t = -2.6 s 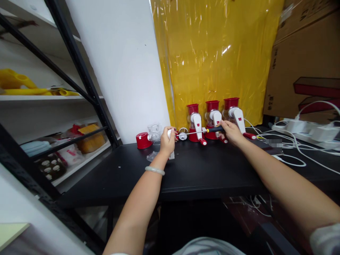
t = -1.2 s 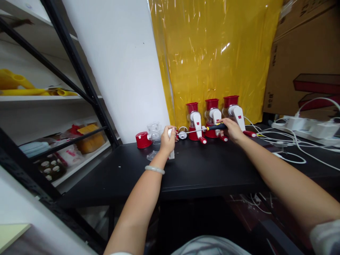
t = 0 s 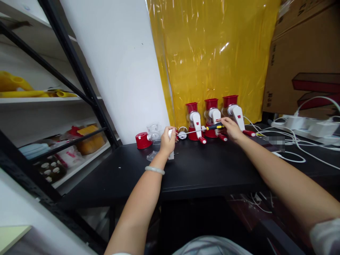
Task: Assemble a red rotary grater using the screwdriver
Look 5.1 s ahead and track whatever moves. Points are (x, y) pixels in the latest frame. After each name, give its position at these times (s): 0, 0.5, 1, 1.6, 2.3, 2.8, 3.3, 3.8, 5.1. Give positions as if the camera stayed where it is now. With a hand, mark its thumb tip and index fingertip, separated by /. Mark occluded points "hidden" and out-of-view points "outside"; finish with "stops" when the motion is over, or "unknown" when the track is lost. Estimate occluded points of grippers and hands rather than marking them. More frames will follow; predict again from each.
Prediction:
right hand: (219, 119)/(218, 122) (221, 124)/(218, 123) (219, 122)/(218, 122) (225, 114)/(218, 123) (221, 124)/(219, 121) (220, 124)/(218, 121) (218, 119)/(216, 123) (218, 122)/(218, 121) (220, 123)/(219, 121)

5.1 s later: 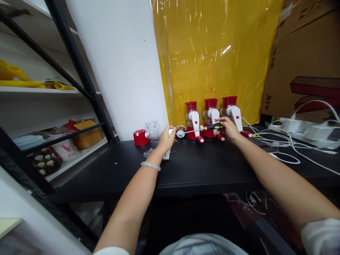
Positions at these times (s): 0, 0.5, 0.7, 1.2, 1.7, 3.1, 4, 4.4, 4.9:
black and yellow screwdriver: (205, 128) (204, 128) (204, 128) (206, 127) (212, 126) (202, 135) (201, 144) (198, 149) (202, 150)
white crank with red grip: (167, 148) (168, 148) (168, 148) (169, 144) (171, 146) (163, 156) stops
clear plastic grater housing: (152, 130) (152, 130) (152, 130) (152, 130) (152, 130) (152, 130) (152, 130) (155, 131) (174, 127)
left hand: (176, 129)/(175, 130) (176, 128)/(175, 130) (175, 128)/(175, 130) (173, 125)/(174, 124) (170, 123)/(179, 128) (171, 141)/(167, 145) (153, 127)/(152, 122) (154, 126)/(154, 125) (174, 118)/(175, 117)
right hand: (219, 123)/(217, 121) (217, 120)/(218, 120) (217, 120)/(217, 121) (221, 115)/(220, 121) (231, 114)/(227, 119) (215, 124)/(213, 125) (196, 146)/(199, 141) (198, 154)/(196, 148) (203, 154)/(201, 147)

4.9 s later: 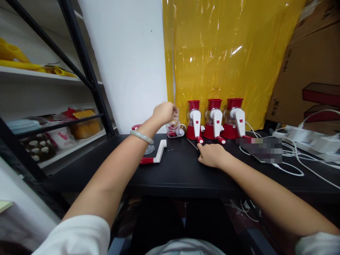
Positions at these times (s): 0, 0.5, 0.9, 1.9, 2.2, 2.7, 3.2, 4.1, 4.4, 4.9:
clear plastic grater housing: (173, 125) (180, 134) stops
small clear plastic cover: (149, 149) hidden hidden (148, 150) (152, 123) (163, 116) (172, 114) (178, 121) stops
left hand: (174, 115)/(176, 115) (182, 127)/(185, 127) (182, 121)/(179, 114) (158, 144)/(155, 146) (155, 118)/(156, 125) (163, 118)/(164, 122) (166, 123)/(166, 121) (175, 136)/(172, 122) stops
right hand: (200, 155)/(200, 148) (200, 156)/(199, 148) (198, 157)/(198, 148) (169, 116)/(172, 119) (166, 95)/(166, 98) (167, 125)/(160, 107) (172, 123)/(167, 108) (177, 125)/(175, 113) stops

